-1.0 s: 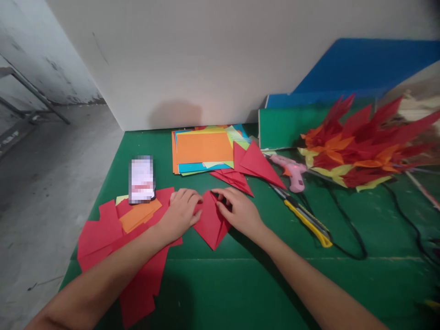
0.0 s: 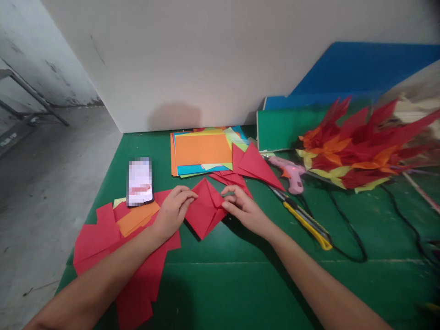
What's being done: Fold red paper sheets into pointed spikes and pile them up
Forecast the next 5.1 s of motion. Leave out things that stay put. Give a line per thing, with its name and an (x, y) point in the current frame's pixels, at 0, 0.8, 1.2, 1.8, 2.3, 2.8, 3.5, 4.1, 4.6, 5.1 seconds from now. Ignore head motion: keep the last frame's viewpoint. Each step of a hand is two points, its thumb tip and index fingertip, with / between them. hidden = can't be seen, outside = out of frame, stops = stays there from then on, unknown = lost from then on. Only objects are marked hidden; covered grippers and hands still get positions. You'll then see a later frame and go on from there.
red paper sheet: (205, 209) (208, 204) (209, 209) (208, 219) (210, 221) (210, 219) (207, 204) (205, 203) (206, 208) (213, 211)
left hand: (190, 197)/(197, 198) (193, 198)/(185, 191) (190, 202)/(194, 200) (191, 225)/(205, 220) (202, 220)/(201, 214) (209, 252)/(203, 214) (196, 205)/(196, 199) (197, 206)/(194, 199) (195, 208)/(196, 204) (204, 212)/(200, 205)
right hand: (222, 201)/(222, 196) (219, 205)/(219, 201) (226, 201)/(223, 202) (222, 227)/(216, 217) (217, 207)/(204, 197) (226, 213)/(220, 214) (220, 208)/(218, 203) (215, 205)/(215, 199) (213, 210)/(212, 199) (217, 205)/(216, 207)

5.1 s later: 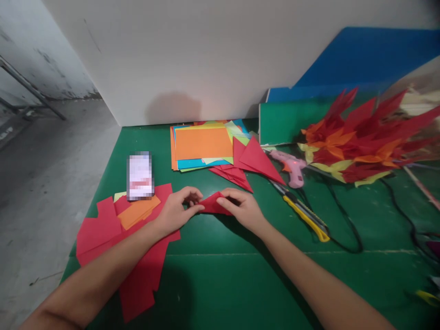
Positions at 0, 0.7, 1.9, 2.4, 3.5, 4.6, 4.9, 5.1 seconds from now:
red paper sheet: (214, 204) (220, 196) (221, 196) (223, 195) (222, 198) (207, 195) stops
left hand: (205, 205)/(201, 199) (200, 196)/(196, 198) (195, 192)/(192, 191) (195, 194)/(197, 195) (196, 196)/(195, 202) (197, 195)/(204, 192) (197, 199)/(205, 197) (198, 199)/(203, 198)
right hand: (217, 198)/(216, 201) (228, 188)/(226, 189) (230, 188)/(227, 189) (231, 186)/(228, 187) (227, 189)/(224, 190) (224, 189)/(219, 184) (220, 194)/(216, 193) (218, 196)/(214, 197)

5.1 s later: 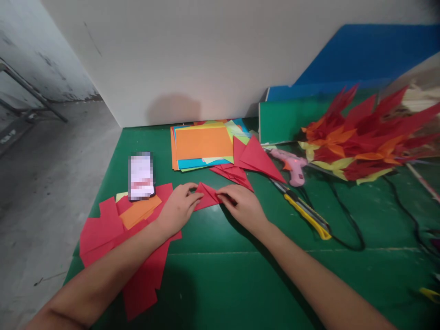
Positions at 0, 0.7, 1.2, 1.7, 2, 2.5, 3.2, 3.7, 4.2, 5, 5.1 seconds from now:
left hand: (199, 198)/(204, 198) (203, 203)/(200, 204) (205, 206)/(198, 206) (202, 202)/(205, 195) (204, 203)/(208, 199) (200, 198)/(203, 197) (200, 203)/(203, 203) (200, 206)/(203, 204) (194, 215)/(204, 208) (193, 219)/(202, 210) (192, 216)/(198, 215)
right hand: (219, 195)/(215, 196) (203, 205)/(210, 207) (216, 193)/(213, 188) (216, 194)/(216, 195) (216, 197)/(213, 197) (216, 202)/(213, 205) (219, 208)/(213, 209) (220, 208)/(212, 208) (218, 208)/(215, 210) (214, 213)/(210, 204) (214, 212)/(209, 204)

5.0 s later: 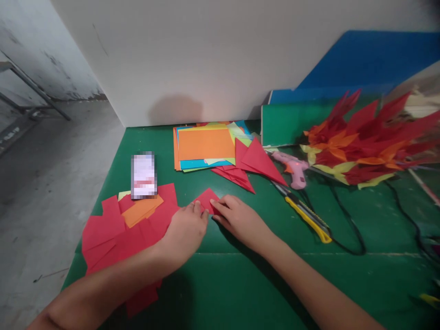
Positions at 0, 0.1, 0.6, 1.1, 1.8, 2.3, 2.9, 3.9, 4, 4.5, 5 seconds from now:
red paper sheet: (208, 201) (209, 200) (214, 202) (227, 190) hidden hidden hidden hidden hidden hidden hidden
red paper sheet: (260, 160) (260, 160) (260, 160) (260, 160) (258, 158) (257, 157) (241, 163) (210, 198) (212, 198) (209, 196) (210, 192)
pile of folded red paper spikes: (235, 176) (235, 176) (235, 177) (237, 177) (238, 177) (245, 178) stops
left hand: (194, 219)/(203, 211) (193, 216)/(199, 215) (247, 186)/(255, 190) (248, 172)/(263, 170) (234, 190)/(248, 185) (208, 214)/(214, 219) (209, 201)/(204, 199) (194, 188)/(181, 174) (196, 189)/(191, 180) (193, 187)/(192, 176) (195, 191)/(184, 172)
right hand: (215, 214)/(211, 205) (215, 212)/(210, 205) (217, 209)/(219, 201) (229, 196)/(230, 191) (262, 176)/(262, 168) (264, 175)/(268, 161) (258, 180)/(255, 180) (228, 198)/(220, 200) (230, 193)/(222, 194) (237, 195)/(219, 186) (234, 203)/(220, 197)

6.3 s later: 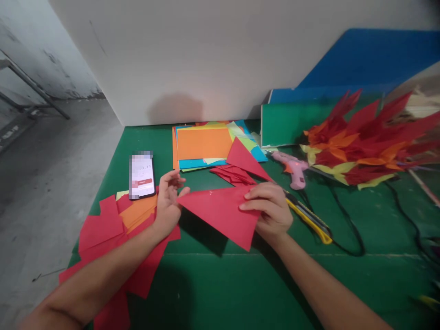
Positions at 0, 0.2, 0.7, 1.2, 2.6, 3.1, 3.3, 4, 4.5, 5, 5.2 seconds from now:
red paper sheet: (225, 212) (224, 211) (212, 225) (218, 227) (211, 196) (213, 199) (216, 191) (217, 202) (216, 207) stops
left hand: (188, 188)/(177, 171) (189, 186)/(180, 178) (189, 185)/(187, 186) (201, 200)/(204, 196) (192, 200)/(196, 179) (193, 190)/(197, 178) unknown
right hand: (244, 205)/(242, 208) (245, 206)/(244, 213) (221, 221)/(217, 225) (229, 218)/(225, 222) unknown

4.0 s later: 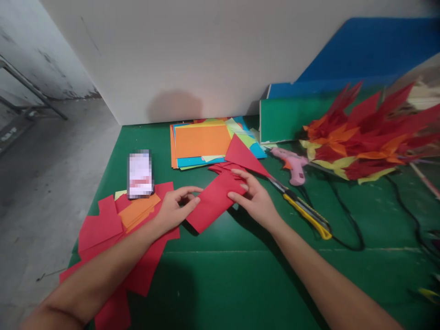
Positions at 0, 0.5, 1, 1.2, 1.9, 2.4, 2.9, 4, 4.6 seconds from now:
red paper sheet: (215, 200) (215, 204) (216, 206) (216, 206) (212, 217) (212, 218) (205, 210) (209, 203) (213, 201)
left hand: (199, 198)/(201, 191) (205, 202)/(203, 202) (206, 203)/(205, 191) (203, 201)/(204, 195) (203, 200)/(205, 199) (202, 200)/(208, 193) (195, 196)/(203, 191) (199, 196)/(200, 182) (204, 204)/(203, 180)
right hand: (228, 191)/(230, 174) (229, 192)/(227, 176) (220, 198)/(217, 194) (220, 198)/(217, 193) (216, 204)/(211, 200) (218, 194)/(217, 190) (218, 196)/(213, 198) (217, 199)/(216, 186) (217, 198)/(212, 197)

